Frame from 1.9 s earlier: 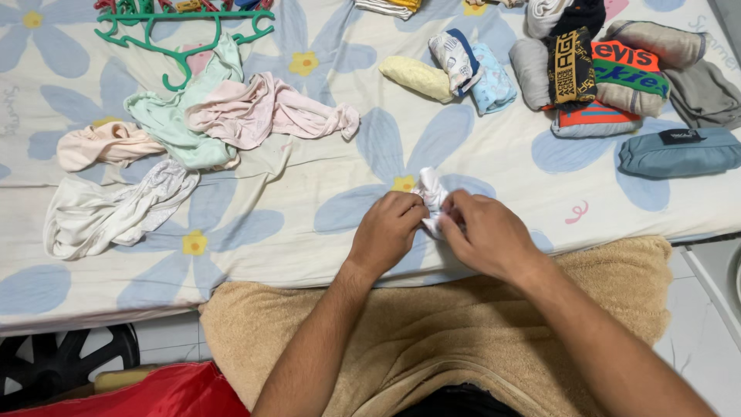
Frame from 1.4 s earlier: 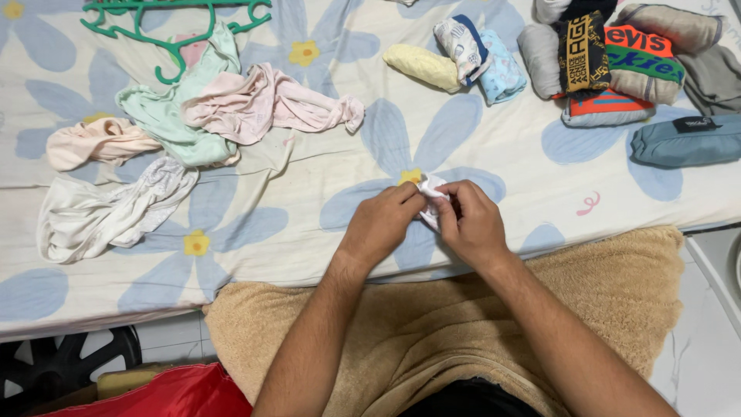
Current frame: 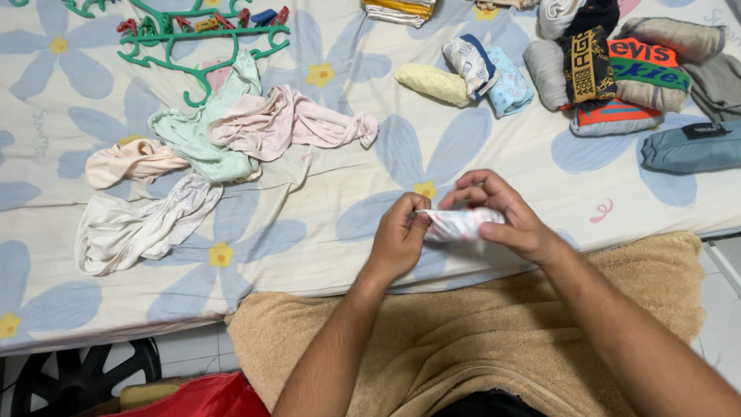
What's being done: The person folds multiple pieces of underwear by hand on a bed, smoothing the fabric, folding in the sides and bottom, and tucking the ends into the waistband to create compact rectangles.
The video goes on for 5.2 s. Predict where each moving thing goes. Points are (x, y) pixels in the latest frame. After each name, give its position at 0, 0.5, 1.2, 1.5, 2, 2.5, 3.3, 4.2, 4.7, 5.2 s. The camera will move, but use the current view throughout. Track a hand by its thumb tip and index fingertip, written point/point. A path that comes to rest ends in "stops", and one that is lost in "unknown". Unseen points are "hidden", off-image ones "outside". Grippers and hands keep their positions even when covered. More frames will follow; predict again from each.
white floral-print underwear: (461, 224) (457, 216) (445, 210) (451, 209) (452, 206) (461, 222) (464, 212) (447, 215) (429, 198) (447, 30)
left hand: (430, 211)/(426, 216) (424, 213)/(430, 225) (395, 189)/(396, 198) (437, 228)/(436, 224) (419, 206)/(420, 207) (417, 216)/(422, 216) (433, 199)/(441, 204) (411, 187)/(416, 189) (395, 179)/(397, 169) (324, 158)/(286, 142)
right hand: (478, 228)/(454, 185) (466, 223)/(446, 212) (451, 224)/(419, 203) (480, 210)/(419, 193) (492, 194)/(433, 194) (504, 218)/(447, 209) (480, 209)/(443, 196) (481, 180)/(487, 182) (449, 174)/(443, 172) (458, 17)/(462, 8)

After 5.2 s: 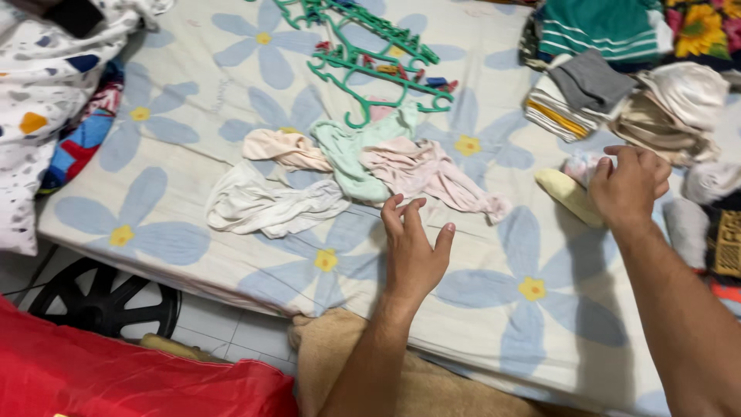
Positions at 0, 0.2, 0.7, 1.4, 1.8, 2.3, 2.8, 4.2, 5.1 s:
white floral-print underwear: (586, 169) (614, 184) stops
mint green underwear: (351, 154) (351, 154) (376, 150) (498, 310) (521, 355) (542, 359) outside (582, 276) (574, 286)
pale pink underwear: (428, 173) (428, 173) (442, 179) (531, 225) stops
left hand: (450, 228)/(423, 202) (432, 226)/(408, 199) (417, 206)/(401, 190) (503, 368)/(519, 364) (496, 358)/(507, 349) (442, 315)/(455, 303) outside/(618, 415) (441, 260)/(494, 230) (440, 224)/(469, 196)
right hand: (595, 163)/(601, 158) (481, 189)/(486, 168) (483, 206)/(486, 198) (503, 351)/(505, 327) (537, 368)/(538, 315) (643, 375)/(663, 377) (719, 314)/(725, 320) outside/(716, 265) outside/(735, 330)

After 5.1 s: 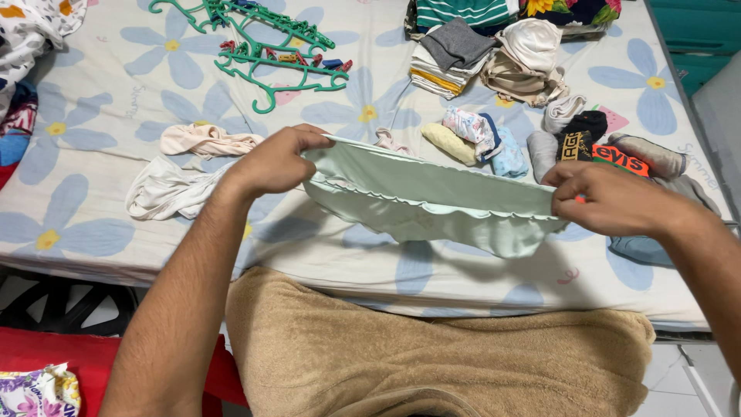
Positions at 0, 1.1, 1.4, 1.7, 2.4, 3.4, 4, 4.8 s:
mint green underwear: (431, 206) (442, 291) (373, 312) (229, 404) (276, 352) (451, 276) (428, 240) (433, 231)
left hand: (306, 169)/(332, 145) (460, 241)/(473, 206) (334, 281)/(341, 250) (165, 416)/(145, 416) (55, 308)/(67, 304) (361, 199)/(363, 192) (357, 180)/(361, 177) (364, 187)/(349, 165)
right hand: (554, 212)/(554, 217) (476, 252)/(455, 241) (372, 300)/(339, 266) (264, 379)/(221, 367) (457, 321)/(438, 312) (563, 224)/(559, 207) (502, 199)/(499, 184) (380, 164)/(388, 142)

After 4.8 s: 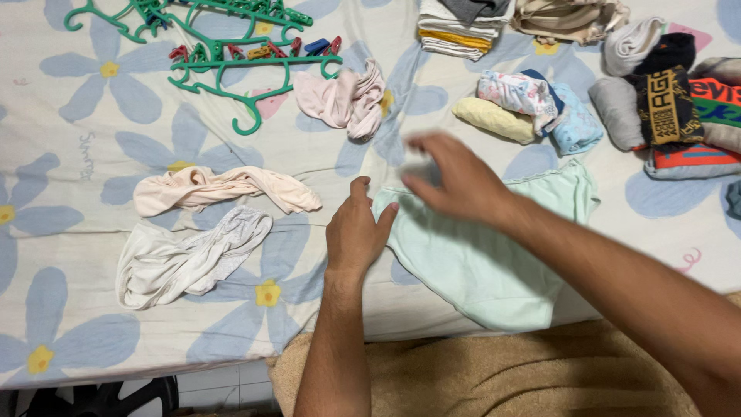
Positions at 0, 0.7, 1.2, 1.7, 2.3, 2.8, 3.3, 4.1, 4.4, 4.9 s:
mint green underwear: (492, 249) (519, 249) (513, 245) (488, 264) (484, 258) (490, 256) (488, 256) (484, 251) (492, 250) (491, 242)
left hand: (392, 207)/(366, 183) (516, 208)/(507, 188) (509, 218)/(505, 206) (487, 187)/(471, 178) (460, 207)/(465, 193) (464, 198)/(462, 193) (454, 199)/(461, 187) (485, 341)/(497, 307) (496, 319)/(503, 311) (477, 277)/(485, 267)
right hand: (410, 181)/(412, 147) (569, 214)/(608, 187) (543, 190)/(557, 182) (483, 233)/(486, 196) (487, 259)/(481, 223) (505, 200)/(501, 186) (504, 191)/(497, 185) (526, 326)/(504, 305) (522, 321)/(520, 310) (516, 280)/(519, 264)

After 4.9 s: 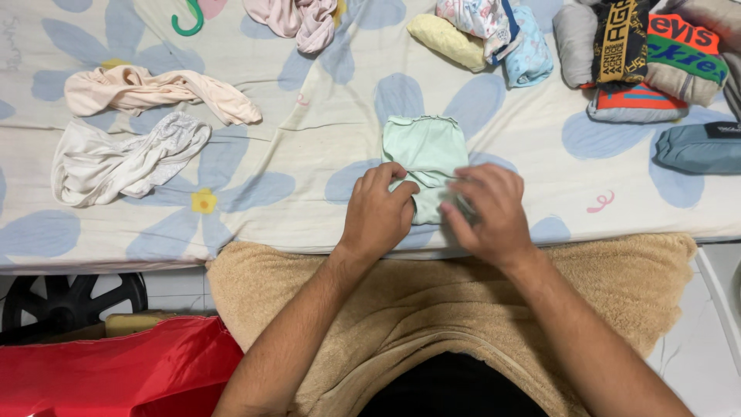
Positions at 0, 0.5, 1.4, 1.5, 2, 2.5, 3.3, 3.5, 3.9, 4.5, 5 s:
mint green underwear: (425, 164) (429, 161) (444, 192) (445, 193) (460, 183) (471, 181) (458, 185) (453, 184) (445, 184) (440, 187) (434, 180)
left hand: (406, 199)/(415, 189) (406, 200)/(417, 193) (420, 200)/(405, 190) (419, 200)/(402, 191) (442, 198)/(421, 173) (453, 218)/(472, 195) (445, 210)/(452, 205) (441, 207)/(447, 204) (433, 204)/(438, 204) (436, 207)/(436, 199) (421, 192)/(428, 186)
right hand: (442, 206)/(448, 189) (434, 230)/(426, 207) (519, 190)/(488, 190) (489, 196)/(471, 187) (440, 238)/(458, 180) (477, 205)/(515, 180) (466, 220)/(464, 190) (462, 218)/(462, 194) (449, 207)/(446, 198) (464, 217)/(461, 213) (440, 182)/(446, 178)

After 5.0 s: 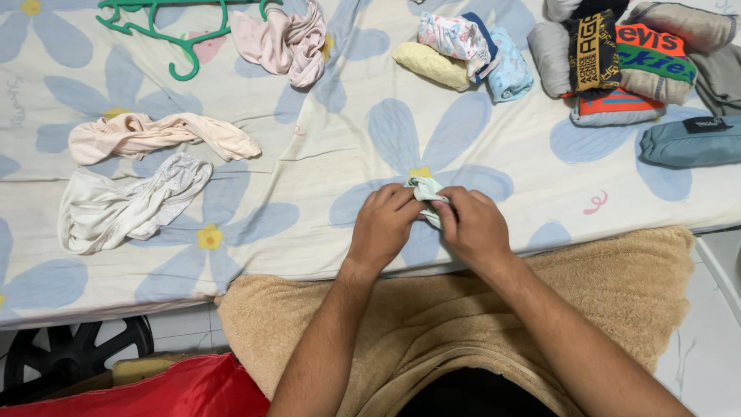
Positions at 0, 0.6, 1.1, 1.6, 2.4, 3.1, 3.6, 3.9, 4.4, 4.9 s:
mint green underwear: (428, 199) (428, 230) (441, 202) (432, 208) (445, 224) (495, 222) (469, 209) (453, 199) (476, 134) outside
left hand: (417, 212)/(423, 206) (412, 223)/(423, 221) (407, 194)/(410, 195) (403, 191)/(411, 197) (426, 209)/(423, 219) (432, 206)/(424, 221) (423, 199)/(429, 196) (423, 184)/(427, 184) (410, 149)/(409, 142) (275, 144)/(241, 125)
right hand: (435, 201)/(439, 196) (443, 244)/(427, 226) (425, 218)/(421, 198) (454, 199)/(412, 188) (497, 182)/(440, 187) (529, 193)/(514, 190) (484, 186)/(482, 174) (473, 182)/(465, 178) (514, 121)/(510, 106) (394, 76)/(402, 40)

